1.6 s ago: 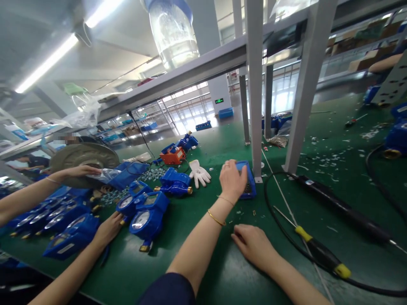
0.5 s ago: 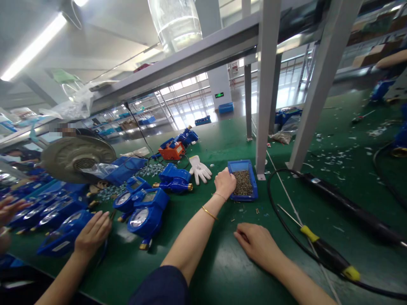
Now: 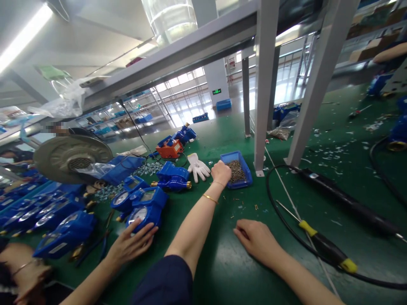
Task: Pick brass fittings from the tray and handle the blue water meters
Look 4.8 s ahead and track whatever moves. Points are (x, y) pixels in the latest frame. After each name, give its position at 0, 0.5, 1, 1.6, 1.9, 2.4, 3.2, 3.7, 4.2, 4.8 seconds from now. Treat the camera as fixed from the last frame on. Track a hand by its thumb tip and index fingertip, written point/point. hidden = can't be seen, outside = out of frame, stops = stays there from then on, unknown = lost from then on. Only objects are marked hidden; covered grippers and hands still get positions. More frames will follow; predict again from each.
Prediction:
blue water meter with white dial: (146, 213) (146, 213) (146, 213) (146, 213) (146, 213) (146, 213) (146, 213) (146, 213) (146, 213) (164, 224)
left hand: (231, 161)/(224, 159) (235, 163)/(229, 158) (239, 166)/(238, 166) (292, 159)/(293, 158) (232, 156)/(237, 155) (235, 155)/(235, 155) (232, 152)/(232, 153) (223, 126)/(222, 128) (327, 230)/(322, 214) (157, 215)/(162, 213)
right hand: (238, 230)/(242, 238) (237, 230)/(242, 238) (237, 230)/(242, 237) (239, 231)/(238, 236) (237, 229)/(241, 237) (238, 229)/(241, 237) (237, 229)/(240, 236) (237, 229)/(239, 236) (236, 230)/(236, 229) (237, 230)/(241, 237)

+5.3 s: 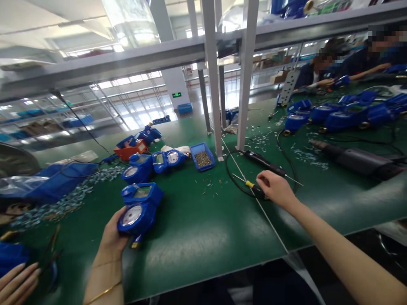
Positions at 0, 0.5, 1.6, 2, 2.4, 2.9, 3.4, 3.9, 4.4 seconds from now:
blue water meter with white dial: (140, 209) (176, 211) (163, 212) stops
black and yellow screwdriver: (255, 189) (260, 180) stops
bunch of small loose brass fittings: (210, 184) (210, 184) (207, 183) (213, 182) (207, 187) (207, 196) (206, 186) (227, 241) (242, 295)
left hand: (127, 211)/(133, 206) (164, 211)/(165, 206) (56, 252)/(61, 255) (102, 236)/(95, 231) (42, 261)/(58, 260) outside outside (241, 264)/(259, 275) (245, 269)/(253, 266)
right hand: (258, 181)/(258, 182) (255, 179)/(256, 179) (206, 187)/(205, 190) (230, 180)/(225, 180) (202, 186)/(197, 178) (203, 199)/(199, 200) (202, 186)/(197, 181) (227, 244)/(212, 241) (248, 269)/(239, 275)

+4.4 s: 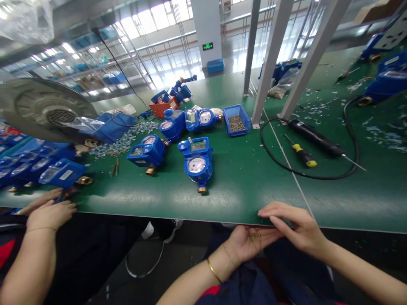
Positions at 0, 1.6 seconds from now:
bunch of small loose brass fittings: (255, 237) (228, 148)
left hand: (260, 222)/(270, 222) (224, 126)/(237, 128)
right hand: (271, 222)/(262, 223) (305, 190)/(294, 189)

